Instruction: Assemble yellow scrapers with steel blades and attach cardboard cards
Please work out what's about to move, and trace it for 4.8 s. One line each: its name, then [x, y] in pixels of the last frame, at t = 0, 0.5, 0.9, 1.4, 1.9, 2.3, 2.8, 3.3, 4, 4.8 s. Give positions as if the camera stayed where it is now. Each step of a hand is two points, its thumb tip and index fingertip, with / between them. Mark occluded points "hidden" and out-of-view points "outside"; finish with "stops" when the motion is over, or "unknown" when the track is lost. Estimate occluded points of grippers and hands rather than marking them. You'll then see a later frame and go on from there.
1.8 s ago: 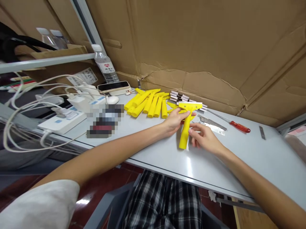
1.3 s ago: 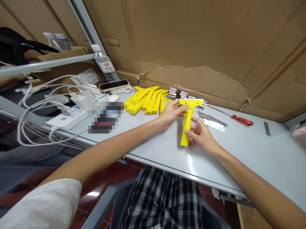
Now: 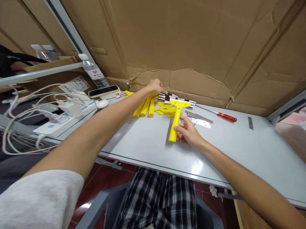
yellow scraper with blade: [176, 120] [176, 120] [176, 121] [197, 106] [198, 107] [197, 107] [197, 108] [204, 104] [196, 104] [195, 111]
black and white cardboard card: [171, 96] [173, 95] [175, 94] [169, 99] [181, 120] [183, 124] [185, 124] [186, 122] [184, 121] [180, 121]
right hand: [173, 127]/[175, 119] [173, 128]/[175, 119] [172, 128]/[175, 119] [194, 110]/[196, 106] [194, 109]/[199, 106] [192, 110]/[197, 105] [192, 109]/[198, 106] [199, 106]/[204, 105] [185, 113]/[191, 110] [182, 119]/[183, 116]

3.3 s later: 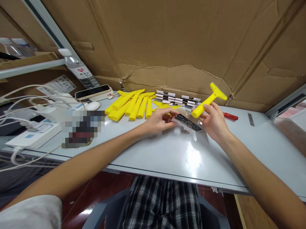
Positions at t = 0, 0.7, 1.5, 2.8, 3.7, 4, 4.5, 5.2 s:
yellow scraper with blade: [207, 102] [200, 104] [199, 111] [198, 108] [188, 116] [191, 121] [178, 142] [181, 141]
black and white cardboard card: [188, 123] [187, 122] [183, 122] [182, 112] [199, 101] [201, 103] [182, 117] [175, 118]
left hand: [178, 124]/[179, 117] [183, 125]/[178, 119] [184, 127]/[178, 116] [181, 118]/[181, 117] [185, 134]/[185, 124] [183, 148]/[183, 132] [181, 118]/[180, 120] [174, 121]/[172, 112]
right hand: [202, 105]/[206, 103] [188, 114]/[193, 109] [185, 120]/[185, 116] [191, 113]/[195, 109] [208, 100]/[212, 109] [212, 97]/[220, 106] [194, 108]/[198, 114] [171, 139]/[175, 134]

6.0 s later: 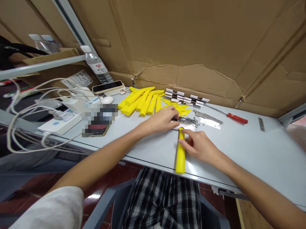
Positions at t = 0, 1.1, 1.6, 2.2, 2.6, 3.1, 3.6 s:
yellow scraper with blade: [181, 145] [183, 142] [181, 145] [219, 180] [248, 169] [261, 151] [256, 140]
black and white cardboard card: [182, 122] [184, 125] [183, 125] [210, 147] [239, 145] [257, 133] [249, 124]
left hand: [179, 124]/[177, 121] [170, 145]/[171, 131] [167, 142]/[169, 131] [164, 141]/[166, 133] stops
right hand: [181, 142]/[180, 136] [189, 151]/[195, 134] [171, 141]/[177, 134] [216, 179]/[206, 157] [245, 169]/[238, 151] [255, 147]/[256, 136] [246, 130]/[246, 124]

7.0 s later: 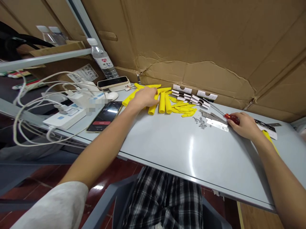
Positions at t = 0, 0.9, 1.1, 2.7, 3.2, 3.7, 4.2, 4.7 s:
yellow scraper handle: [154, 103] [195, 137] [195, 143] [188, 140] [188, 142] [189, 143] [190, 143] [192, 143]
steel blade: hidden hidden hidden [211, 117] [215, 113] [214, 115] [215, 116] [224, 118]
left hand: [159, 102]/[157, 95] [202, 138]/[200, 120] [204, 133]/[199, 132] [198, 130]/[196, 123] [198, 131]/[197, 124] stops
right hand: [228, 120]/[229, 117] [214, 122]/[209, 119] [214, 121]/[207, 121] unknown

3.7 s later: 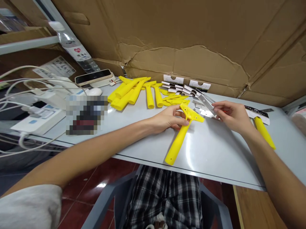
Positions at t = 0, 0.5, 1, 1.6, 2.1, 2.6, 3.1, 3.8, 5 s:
yellow scraper handle: [180, 137] [180, 137] [181, 136] [182, 140] [181, 140] [180, 138] [188, 141] [191, 143] [188, 144]
steel blade: [207, 105] [208, 106] [217, 107] [225, 106] [208, 108] [202, 106] [195, 111] [193, 114] [190, 114]
left hand: [190, 124]/[190, 114] [190, 123]/[190, 113] [191, 124]/[190, 114] [194, 129]/[192, 118] [193, 127]/[192, 117] [191, 115]/[188, 116] [194, 117]/[192, 117] [195, 118]/[191, 118] [188, 115]/[186, 119]
right hand: [214, 110]/[211, 106] [212, 112]/[209, 106] [211, 115]/[217, 92] [214, 105]/[213, 107] [212, 110]/[209, 107] [208, 112]/[209, 112] [203, 113]/[203, 114] [199, 116]/[200, 117] [198, 119]/[197, 119]

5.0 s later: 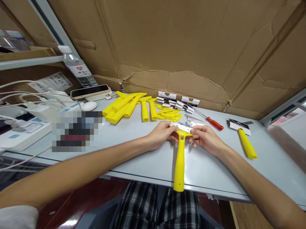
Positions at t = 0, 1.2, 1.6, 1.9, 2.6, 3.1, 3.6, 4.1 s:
yellow scraper handle: [181, 156] [185, 154] [185, 154] [184, 156] [185, 156] [185, 154] stops
left hand: [180, 128]/[179, 132] [177, 125]/[179, 128] [175, 125]/[177, 121] [175, 125]/[176, 121] [177, 127]/[177, 122] [171, 119]/[171, 115] [163, 113]/[168, 108] [164, 117]/[170, 115]
right hand: [189, 131]/[188, 131] [191, 130]/[192, 127] [191, 132]/[191, 127] [191, 130]/[192, 127] [191, 130]/[191, 127] [192, 130]/[190, 123] stops

